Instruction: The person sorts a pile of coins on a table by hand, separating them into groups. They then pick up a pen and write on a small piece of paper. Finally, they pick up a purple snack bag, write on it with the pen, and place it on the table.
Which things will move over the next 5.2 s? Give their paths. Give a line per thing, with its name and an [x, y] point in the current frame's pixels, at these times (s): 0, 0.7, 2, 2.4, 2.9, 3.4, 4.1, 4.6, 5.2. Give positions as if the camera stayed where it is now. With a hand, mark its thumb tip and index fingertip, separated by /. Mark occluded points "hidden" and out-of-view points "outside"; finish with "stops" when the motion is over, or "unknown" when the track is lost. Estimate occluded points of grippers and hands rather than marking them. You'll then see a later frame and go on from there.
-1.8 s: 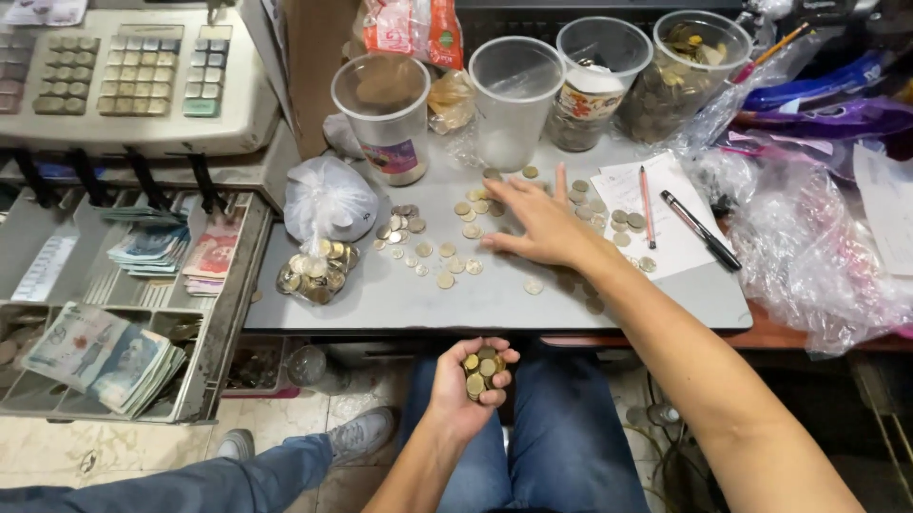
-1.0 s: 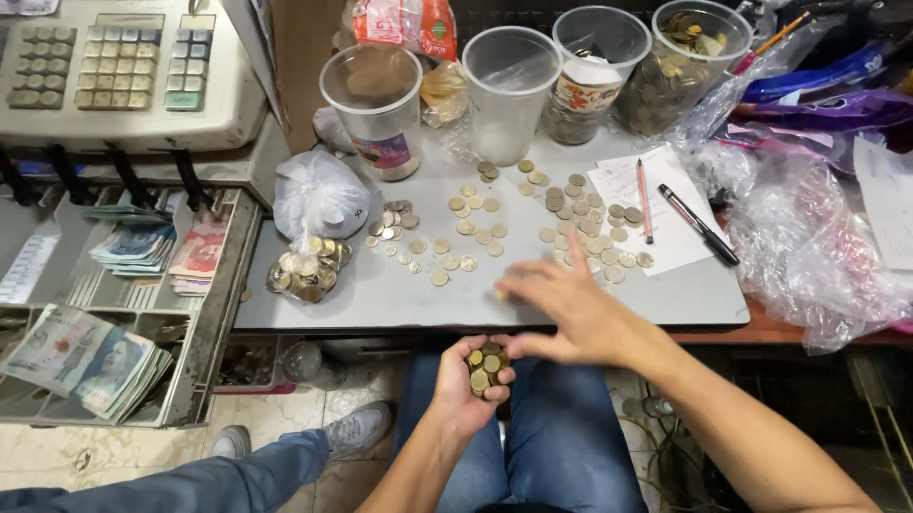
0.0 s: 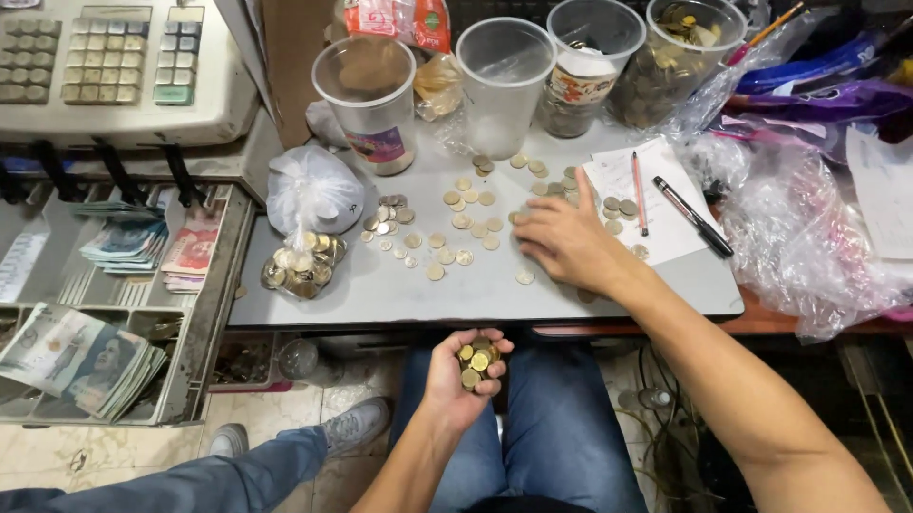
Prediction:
red ballpoint pen: [639, 192] [639, 192] [639, 192] [661, 184] [690, 173] [717, 190] [597, 218] [587, 229] [586, 230]
small white paper slip: hidden hidden hidden hidden hidden [626, 171] [519, 231] stops
left hand: [478, 334]/[497, 336] [485, 318]/[493, 316] [724, 33]/[721, 27] [602, 190]/[602, 179] [600, 189]/[605, 185] [600, 142]/[602, 133] [486, 214]/[487, 212] stops
right hand: [521, 251]/[515, 238] [491, 375]/[473, 330] [684, 222]/[683, 209] [636, 180]/[630, 158] [683, 166]/[690, 146] [694, 153]/[672, 152] [541, 231]/[546, 227] [533, 241]/[538, 237] [534, 244]/[536, 240]

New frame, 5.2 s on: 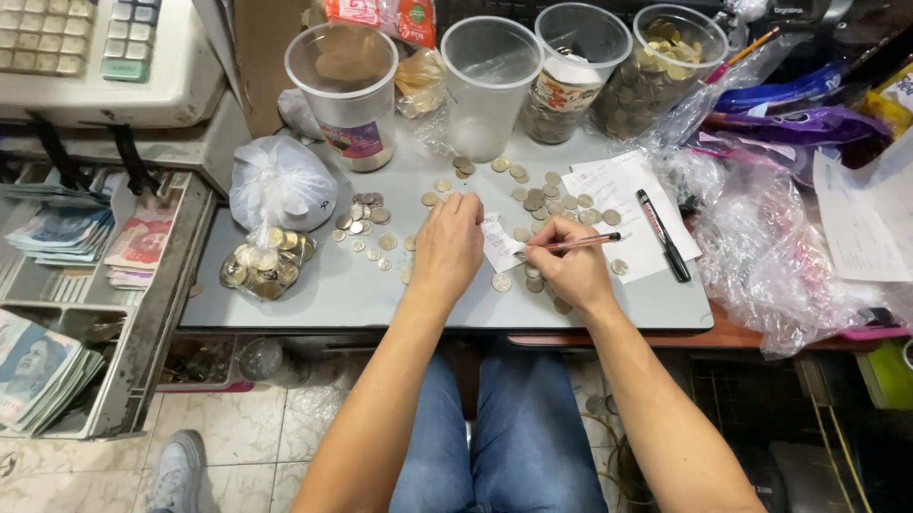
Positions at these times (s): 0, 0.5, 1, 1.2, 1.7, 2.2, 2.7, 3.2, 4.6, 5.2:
red ballpoint pen: [569, 245] [572, 242] [576, 244] [574, 245] [574, 190] [558, 199] [556, 199] [557, 200] [541, 208] [542, 210]
left hand: [469, 228]/[474, 224] [467, 228]/[473, 223] [468, 227]/[474, 222] [469, 227]/[473, 223] [471, 223]/[468, 215] [472, 223]/[468, 211] [463, 214]/[466, 211] [483, 241]/[482, 230] [500, 250]/[482, 231] [500, 252]/[479, 235]
right hand: [517, 258]/[519, 254] [521, 251]/[524, 246] [526, 251]/[527, 249] [524, 252]/[527, 250] [549, 190]/[554, 185] [533, 204]/[536, 198] [535, 205]/[531, 194] [518, 206]/[522, 200] [505, 217]/[507, 214] [507, 220]/[509, 216]

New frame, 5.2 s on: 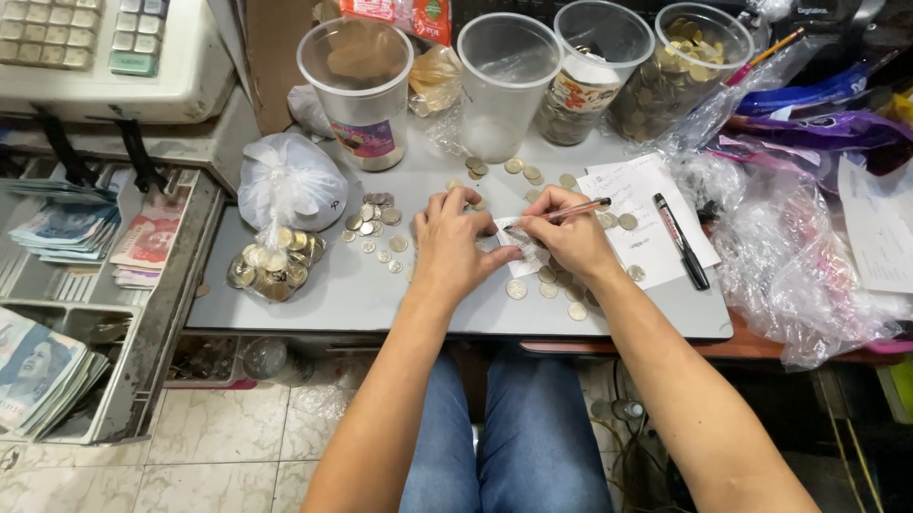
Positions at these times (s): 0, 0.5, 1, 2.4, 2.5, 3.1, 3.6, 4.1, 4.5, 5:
red ballpoint pen: [558, 214] [557, 210] [558, 210] [568, 216] [570, 217] [576, 219] [571, 220] [566, 222] stops
left hand: [513, 256]/[492, 238] [514, 255]/[493, 238] [516, 255]/[495, 233] [462, 234]/[491, 236] stops

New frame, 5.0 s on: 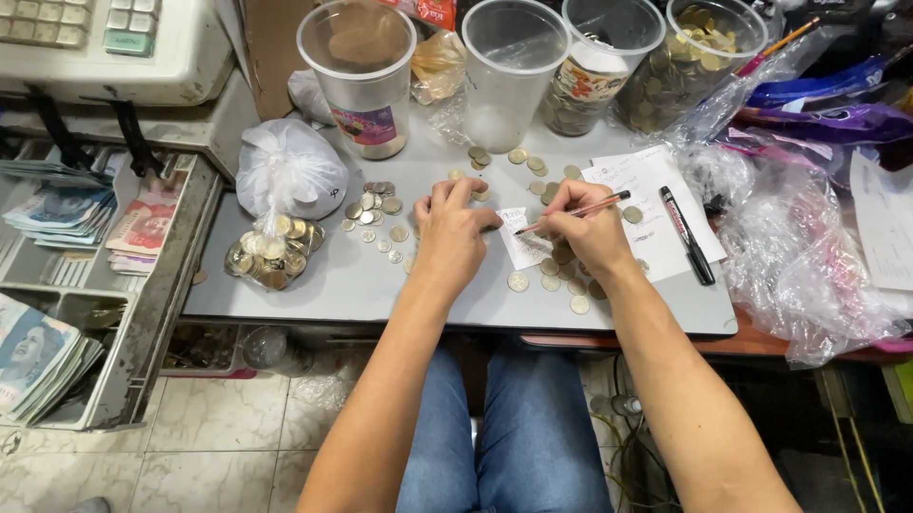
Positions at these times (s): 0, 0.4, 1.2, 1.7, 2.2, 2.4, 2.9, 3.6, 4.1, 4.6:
red ballpoint pen: [573, 214] [595, 202] [610, 210] [619, 241] [602, 250] stops
small white paper slip: [524, 239] [524, 239] [546, 255] [823, 30] [643, 162] [654, 203] [654, 203] [654, 203] hidden hidden
purple and orange Mini Bum bag: hidden hidden hidden hidden hidden hidden hidden outside outside [765, 203]
purple and orange snack bag: [830, 123] [830, 123] [830, 123] [830, 123] [830, 123] [830, 123] outside outside stops
left hand: [468, 222]/[496, 230] [499, 230]/[495, 216] [509, 237]/[504, 235] [681, 77]/[668, 79] [562, 157]/[556, 147] [611, 161]/[587, 151] [803, 133]/[816, 66] [759, 252]/[777, 215] outside outside
right hand: [539, 222]/[542, 220] [559, 202]/[562, 203] [560, 208]/[563, 203] [631, 236]/[620, 219] [713, 206]/[708, 189] [885, 109]/[879, 87] outside outside outside [892, 37]/outside

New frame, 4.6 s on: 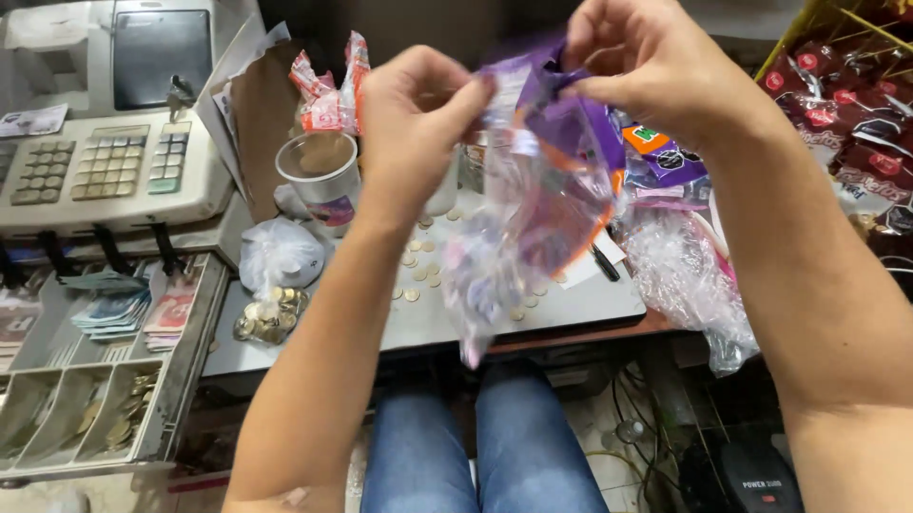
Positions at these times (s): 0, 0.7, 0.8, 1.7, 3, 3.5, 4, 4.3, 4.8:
red ballpoint pen: [521, 266] [521, 266] [521, 266] [521, 266] [521, 266] [521, 266] [521, 266] [521, 266] [499, 229]
purple and orange Mini Bum bag: [531, 192] [505, 187] [503, 190] [460, 231] [511, 165] [520, 176] [482, 205] [666, 124] [590, 168]
pile of loose silver coins: [514, 285] [514, 285] [514, 285] [514, 285] [514, 285] [514, 285] [514, 285] [514, 285] [494, 232]
white paper sheet with writing: [588, 262] [588, 262] [588, 262] [588, 262] [588, 262] [588, 262] [588, 262] [588, 262] [535, 202]
left hand: [495, 77]/[472, 98] [484, 114]/[479, 96] [465, 114]/[481, 95] [428, 94]/[429, 59] [461, 134]/[473, 132] [426, 108]/[468, 119] unknown
right hand: [559, 100]/[572, 58] [502, 111]/[513, 84] [501, 109]/[509, 103] [509, 207]/[469, 160] [490, 78]/[496, 93] [564, 138]/[545, 84] [534, 204]/[529, 189] [702, 124]/[710, 112] [599, 198]/[593, 189]

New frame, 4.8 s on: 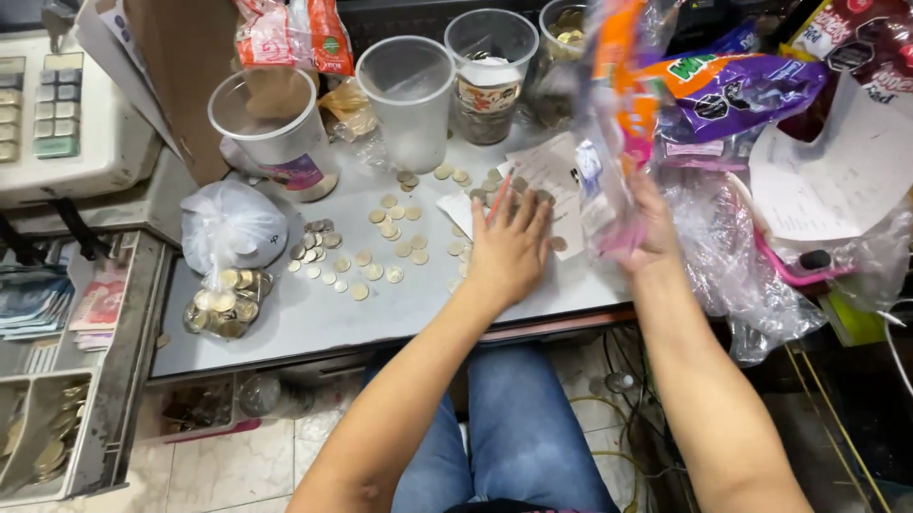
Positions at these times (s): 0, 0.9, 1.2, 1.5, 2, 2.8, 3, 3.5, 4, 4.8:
red ballpoint pen: [499, 197] [448, 222] [426, 232] stops
black marker: hidden hidden hidden [592, 199] [602, 178] [629, 206] [620, 214] [592, 228] stops
black marker cap: hidden hidden hidden hidden hidden hidden [535, 219] [514, 221] stops
purple and orange Mini Bum bag: [616, 121] [530, 176] [536, 178] [518, 208] [518, 223] [505, 217] [505, 217] [501, 210] stops
pile of loose silver coins: [492, 197] [445, 212] [429, 217] hidden hidden hidden hidden hidden hidden hidden
left hand: [549, 238]/[544, 203] [455, 193]/[461, 172] [518, 232]/[522, 211] [534, 273]/[509, 228] [556, 261]/[526, 194] [516, 231]/[535, 220] [548, 249]/[549, 231] [564, 274]/[530, 216] stops
right hand: [624, 161]/[617, 149] [570, 190]/[573, 175] [601, 184]/[595, 170] [589, 210]/[581, 200] [604, 156]/[618, 124] [618, 183]/[618, 185] [593, 194]/[589, 183] [552, 236]/[556, 234] stops

